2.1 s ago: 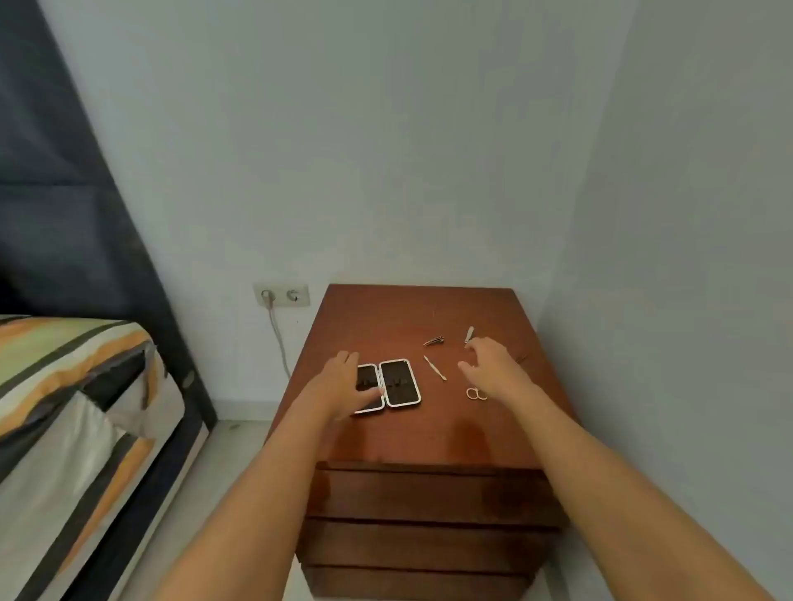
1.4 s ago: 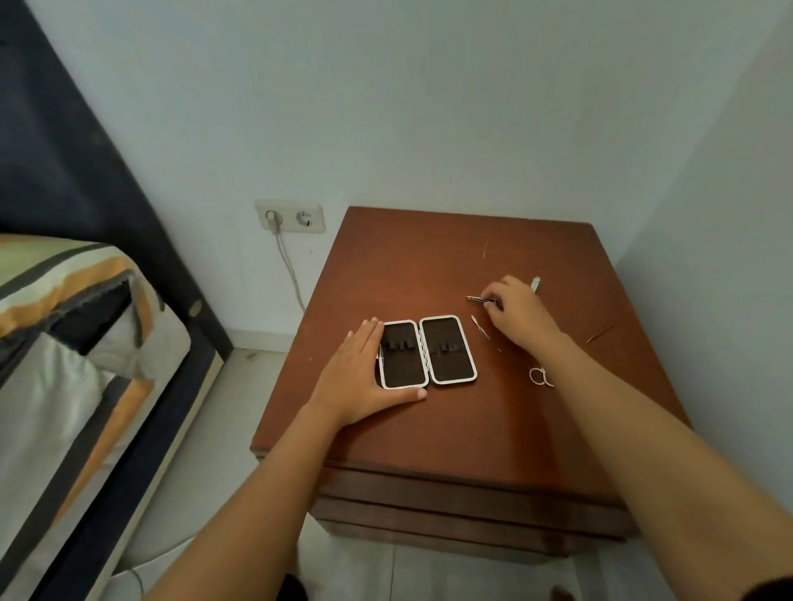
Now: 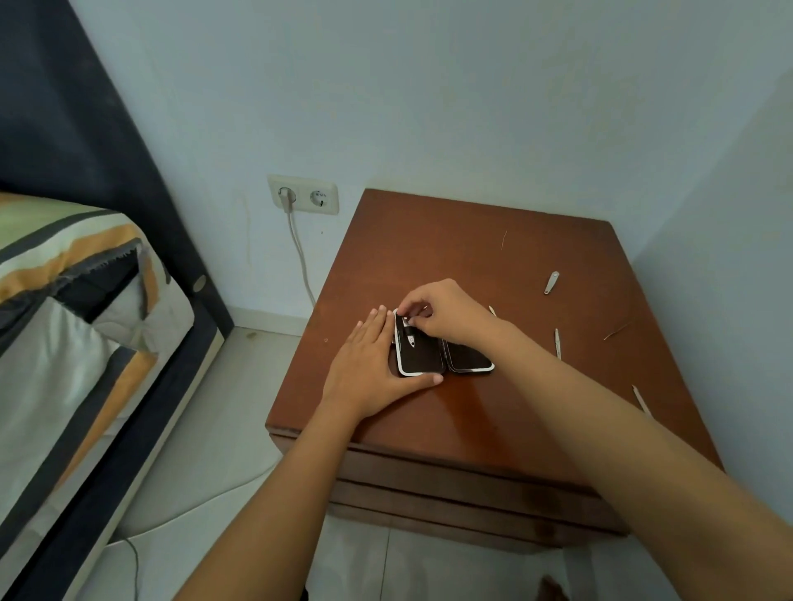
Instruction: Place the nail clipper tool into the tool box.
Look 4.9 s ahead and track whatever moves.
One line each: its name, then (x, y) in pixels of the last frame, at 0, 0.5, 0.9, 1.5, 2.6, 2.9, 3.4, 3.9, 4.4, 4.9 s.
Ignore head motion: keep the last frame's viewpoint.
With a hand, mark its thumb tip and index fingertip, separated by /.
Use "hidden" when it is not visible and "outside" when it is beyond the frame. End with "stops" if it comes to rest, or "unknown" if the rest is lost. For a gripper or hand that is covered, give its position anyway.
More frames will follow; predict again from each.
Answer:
slim silver nail clipper: (551, 283) (542, 290) (535, 296) (427, 326) (434, 338) stops
small silver scissors: (559, 351) (559, 351) (559, 351) (559, 351) (526, 354) (453, 370) (445, 376) (428, 356) stops
metal tweezers: (616, 331) (616, 331) (616, 331) (616, 331) (616, 331) (616, 331) (616, 331) (616, 331) (596, 321) (577, 311)
left hand: (442, 373)/(393, 300) (442, 374)/(396, 298) (442, 375)/(396, 299) (439, 373)/(396, 300) (443, 379)/(399, 314) (438, 395)/(398, 325) (431, 388)/(399, 326) stops
right hand: (413, 320)/(399, 314) (541, 272)/(547, 262) (525, 283)/(520, 276) (422, 310)/(420, 306) (535, 362)/(538, 381) (471, 376)/(474, 396) (459, 372)/(469, 391) (441, 370)/(435, 360) (593, 326)/(598, 316) (586, 315)/(579, 312)

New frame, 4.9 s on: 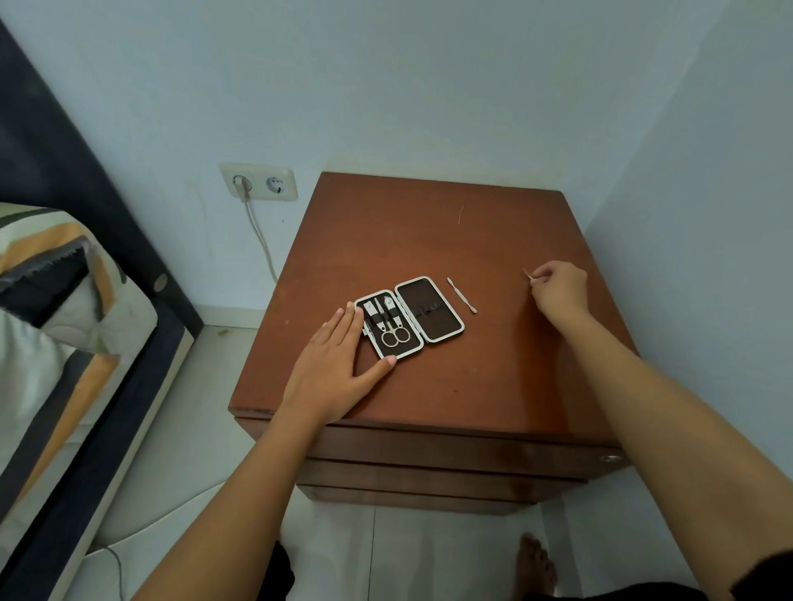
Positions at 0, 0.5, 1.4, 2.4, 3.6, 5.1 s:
metal tweezers: (532, 276) (418, 264) (425, 305) (429, 311) stops
flat silver nail file: (599, 366) (599, 366) (599, 366) (585, 363) (419, 316) (422, 316)
right hand: (540, 280)/(533, 278) (417, 268)/(415, 245) (430, 317)/(422, 287) (595, 368)/(597, 378) (428, 325)/(425, 321) (480, 315)/(477, 319)

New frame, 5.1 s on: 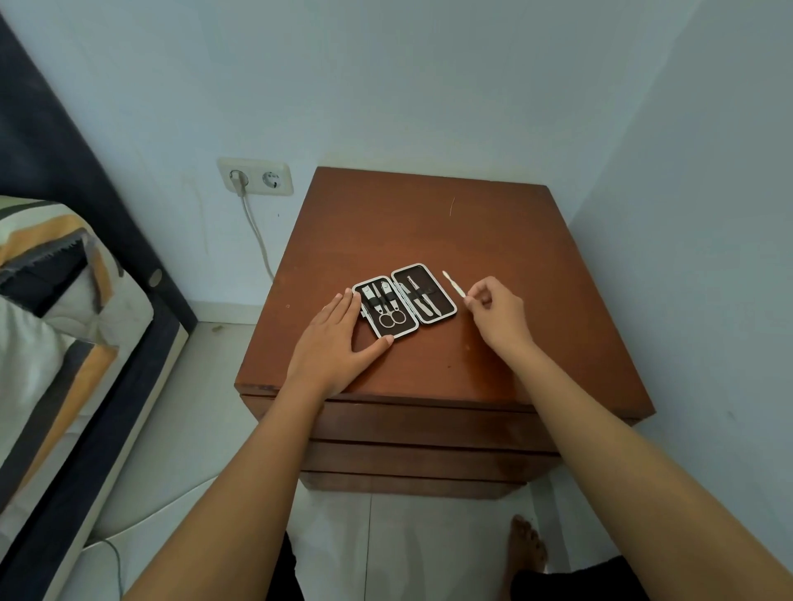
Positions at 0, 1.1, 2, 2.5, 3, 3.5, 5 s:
silver cuticle pusher: (457, 289) (437, 292) stops
thin metal ear pick: (451, 204) (451, 204) (451, 203) (469, 261) (483, 302) (457, 299) (428, 291)
right hand: (471, 298)/(468, 301) (437, 308)/(440, 292) (427, 227)/(446, 208) (458, 294)/(463, 269) (479, 313)/(486, 311) (466, 299)/(465, 305) (437, 300)/(434, 289)

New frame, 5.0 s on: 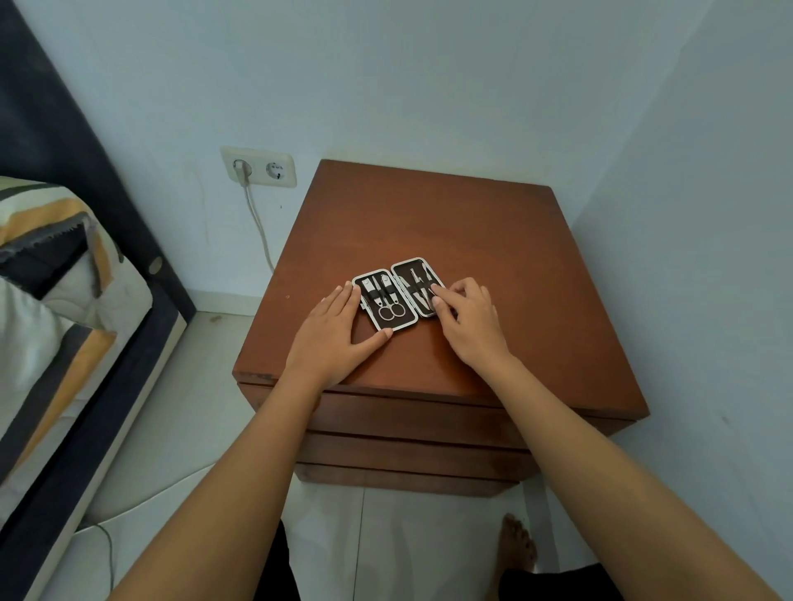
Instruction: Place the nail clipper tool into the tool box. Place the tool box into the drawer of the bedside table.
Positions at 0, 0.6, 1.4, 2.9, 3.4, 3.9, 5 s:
checkered manicure case: (404, 296) (415, 294) (428, 308) (430, 314) (430, 314) (430, 314) (420, 459)
wooden drawer with lock: (425, 421) (425, 421) (425, 421) (430, 488) outside outside outside
left hand: (390, 327)/(357, 278) (412, 332)/(373, 274) (405, 310)/(385, 289) (233, 462)/(202, 433) outside/(139, 587) (272, 463)/(241, 415) (363, 365)/(342, 324)
right hand: (437, 296)/(434, 285) (465, 273)/(456, 277) (446, 315)/(452, 302) (653, 502)/(672, 482) outside (618, 519)/(621, 478) (406, 500)/(408, 428)

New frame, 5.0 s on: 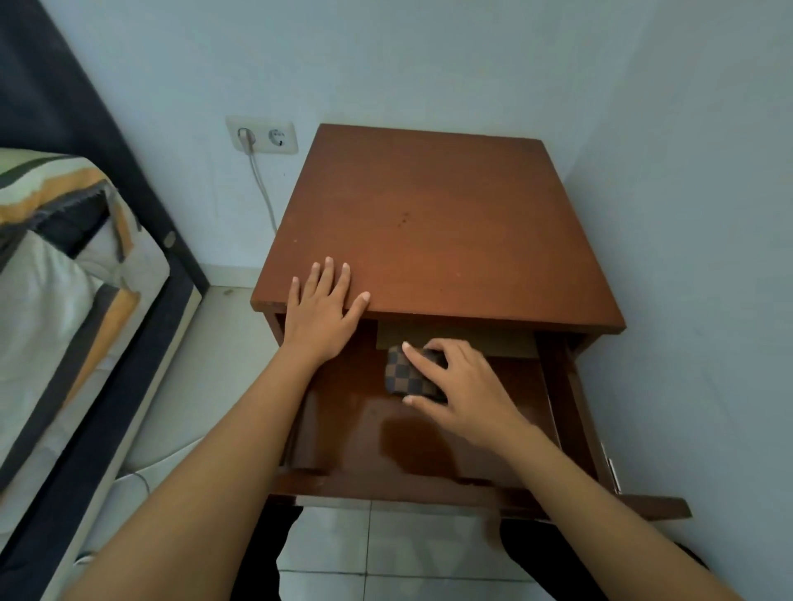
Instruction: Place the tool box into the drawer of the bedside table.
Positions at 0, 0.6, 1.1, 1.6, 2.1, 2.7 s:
checkered manicure case: (419, 372) (430, 411) (434, 390) (434, 390) hidden hidden
wooden drawer with lock: (446, 498) (446, 498) (436, 500) (430, 436) (428, 360) (428, 348)
left hand: (365, 292)/(345, 260) (370, 337)/(347, 304) (404, 511)/(399, 473) (394, 432)/(392, 405) (400, 345)/(387, 301) (404, 331)/(391, 288)
right hand: (406, 396)/(406, 340) (428, 418)/(430, 383) (472, 513)/(462, 491) (473, 437)/(460, 424) (465, 345)/(472, 303) (469, 341)/(468, 303)

